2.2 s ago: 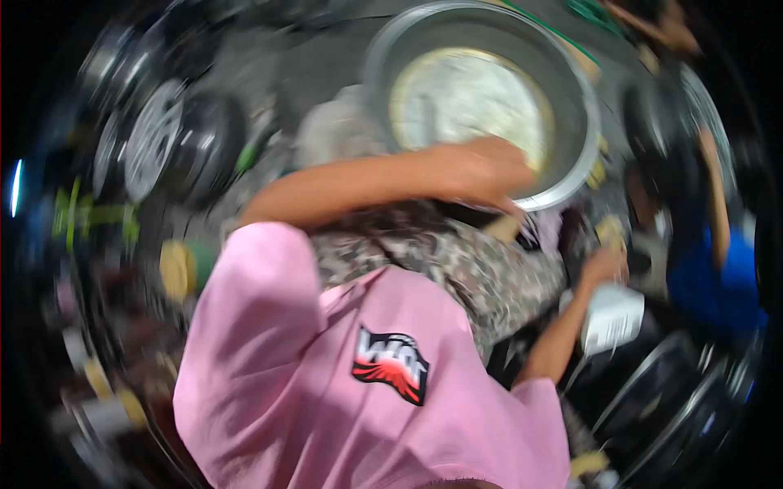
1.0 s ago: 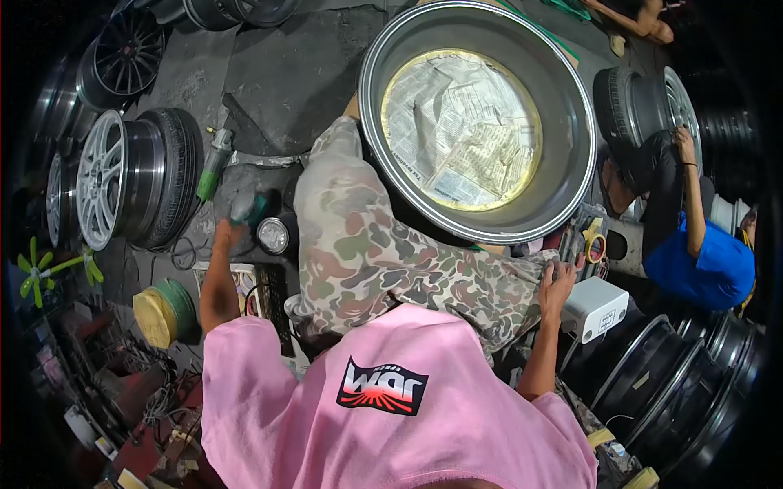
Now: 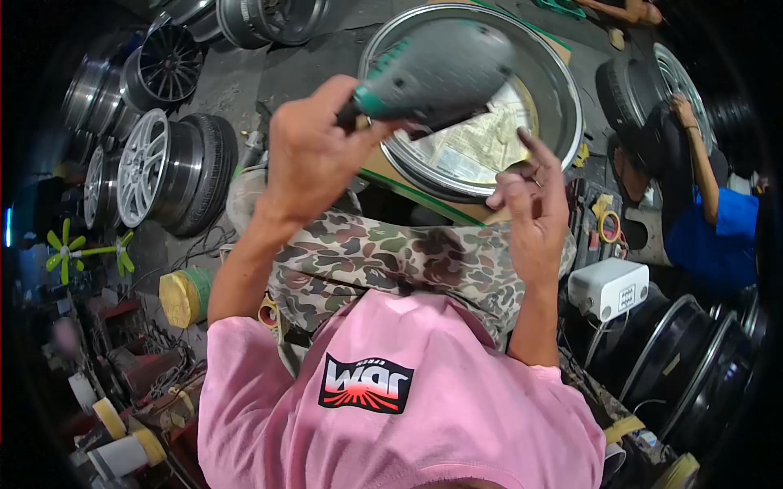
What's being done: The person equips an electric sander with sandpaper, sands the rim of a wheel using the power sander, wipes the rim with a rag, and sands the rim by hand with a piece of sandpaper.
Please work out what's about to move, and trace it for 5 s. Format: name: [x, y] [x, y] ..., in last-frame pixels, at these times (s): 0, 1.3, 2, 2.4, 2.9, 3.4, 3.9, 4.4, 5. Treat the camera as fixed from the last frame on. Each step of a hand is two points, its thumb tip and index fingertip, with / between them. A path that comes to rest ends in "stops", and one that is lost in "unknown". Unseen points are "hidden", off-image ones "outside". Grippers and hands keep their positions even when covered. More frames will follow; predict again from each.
green and gray corded electric sander: [434, 76] [536, 222] [529, 228] [508, 241] [503, 237] [519, 221] [460, 211] [507, 203] [520, 194]
left hand: [390, 123]/[377, 101] [512, 278]/[518, 260] [533, 225]/[535, 227] [514, 238]/[501, 233] [505, 239]/[491, 235] [517, 188]/[505, 192] [372, 64]/[347, 54] [379, 62]/[360, 52] [382, 63]/[365, 54]
right hand: [508, 178]/[519, 141] [525, 248]/[570, 222] [501, 250]/[552, 220] [486, 263]/[524, 227] [481, 266]/[513, 228] [509, 244]/[549, 210] [462, 242]/[478, 203] [505, 215]/[547, 183] [515, 206]/[552, 171]

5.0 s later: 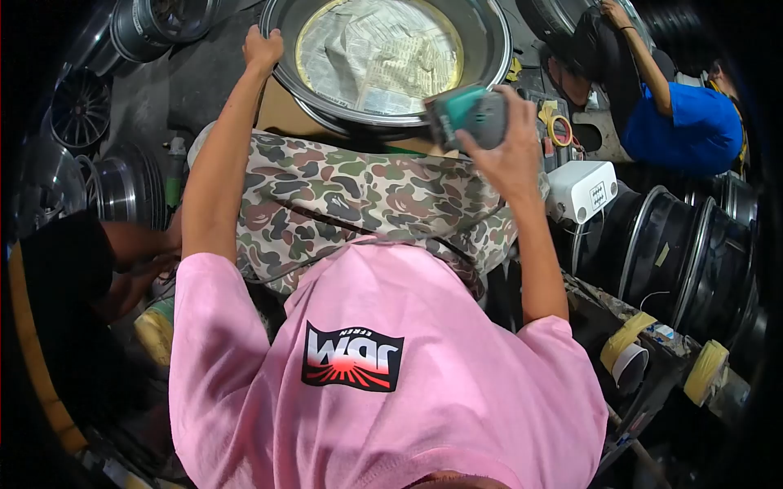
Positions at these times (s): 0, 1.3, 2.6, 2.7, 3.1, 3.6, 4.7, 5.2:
green and gray corded electric sander: [467, 119] [501, 118] [446, 132] [425, 132] [421, 133] [445, 127] [390, 129] [401, 128]
left hand: [276, 28]/[256, 27] [272, 26]/[253, 28] [281, 25]/[260, 22] [280, 24]/[259, 20] [283, 23]/[266, 18] stops
right hand: [465, 133]/[498, 88] [485, 127]/[536, 102] [457, 174]/[431, 130] [450, 177]/[419, 137] [450, 175]/[417, 142] [460, 155]/[438, 105] [417, 165]/[379, 127] [419, 160]/[401, 110]

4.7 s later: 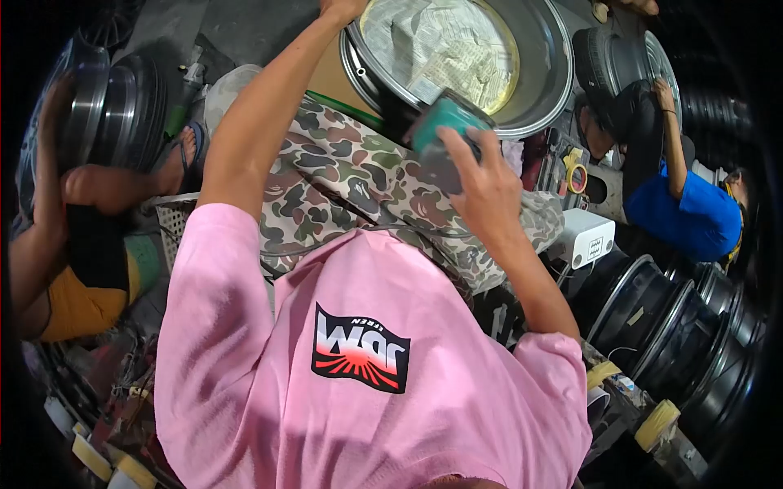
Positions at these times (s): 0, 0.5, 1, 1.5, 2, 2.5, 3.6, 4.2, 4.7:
green and gray corded electric sander: [448, 137] [461, 140] [435, 120] [479, 139] [455, 126] [439, 116] [481, 138] [560, 160] [570, 142]
left hand: outside outside outside outside outside outside [367, 93]/[382, 71] [452, 134]/[427, 99] [475, 140]/[444, 106]
right hand: [459, 180]/[444, 132] [464, 176]/[472, 124] [456, 151]/[462, 94] [477, 165]/[492, 111] [472, 156]/[478, 97] [457, 143]/[460, 82] [465, 168]/[515, 127] [557, 158]/[588, 164] [566, 141]/[606, 136]

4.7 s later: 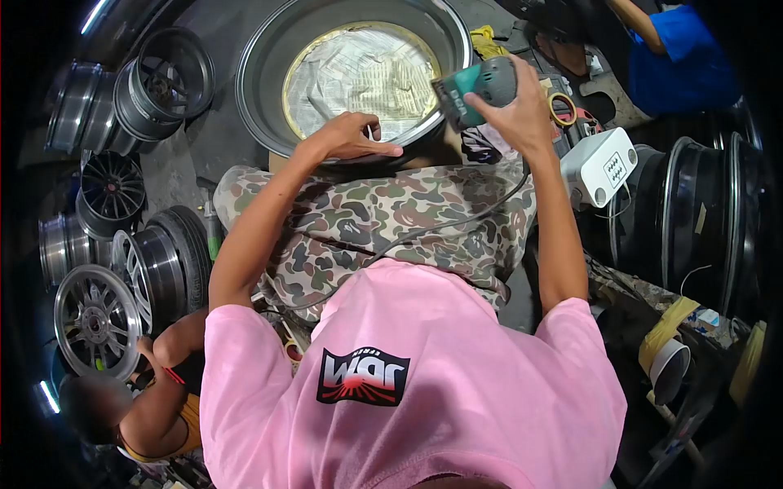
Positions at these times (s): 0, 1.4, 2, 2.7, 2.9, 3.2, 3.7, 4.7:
green and gray corded electric sander: [477, 90] [418, 63] [409, 67] [418, 61] [442, 72] [426, 83] [430, 89] [438, 72]
left hand: [398, 154]/[369, 141] [352, 136]/[332, 122] [349, 132]/[329, 119] [346, 130]/[326, 113] [346, 137]/[326, 118] [348, 143]/[328, 118] [348, 146]/[327, 122] [344, 147]/[325, 125]
right hand: [471, 92]/[508, 53] [415, 70]/[426, 19] [409, 80]/[413, 28] [415, 64]/[410, 14] [435, 72]/[422, 23] [423, 87]/[405, 39] [428, 91]/[414, 40] [429, 82]/[413, 38]

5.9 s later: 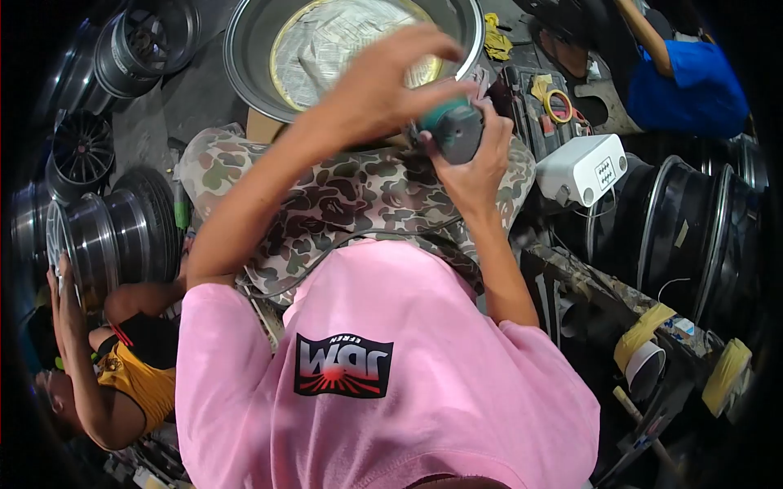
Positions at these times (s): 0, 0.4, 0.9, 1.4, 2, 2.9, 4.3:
green and gray corded electric sander: [449, 123] [449, 121] [435, 115] [441, 103] [402, 116] [377, 127] [398, 127]
left hand: [465, 96]/[449, 63] [532, 163]/[515, 132] [516, 134]/[499, 124] [525, 117]/[508, 106] [475, 131]/[458, 113] [434, 119]/[420, 106] [439, 157]/[432, 129]
right hand: [435, 133]/[482, 98] [437, 141]/[479, 114] [432, 141]/[478, 116] [432, 132]/[487, 97] [433, 155]/[436, 128] [430, 155]/[405, 126] [422, 165]/[423, 146]

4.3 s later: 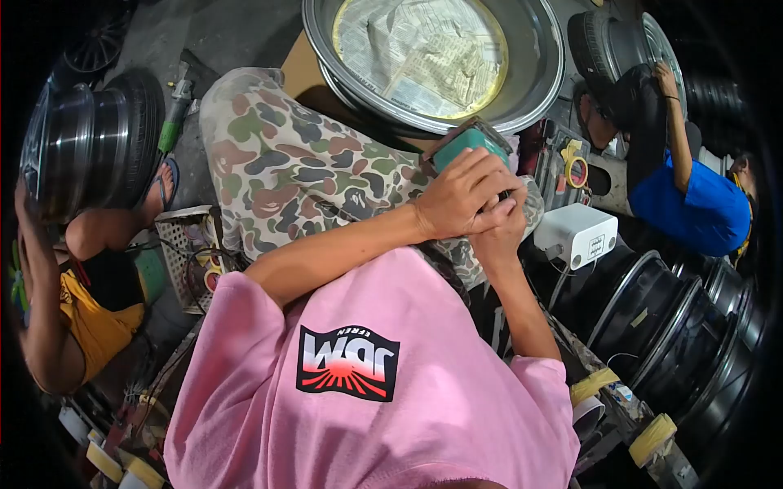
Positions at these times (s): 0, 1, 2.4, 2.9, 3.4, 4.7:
green and gray corded electric sander: [470, 154] [466, 133] [587, 93] [574, 17] outside outside
left hand: [503, 203]/[510, 178] [475, 147]/[478, 139] [424, 206]/[394, 223] [462, 55]/[460, 74] outside/[451, 9] [400, 58]/[401, 53]
right hand: [470, 194]/[481, 179] [443, 184]/[450, 151] [583, 84]/[622, 91] outside/[603, 15] outside outside

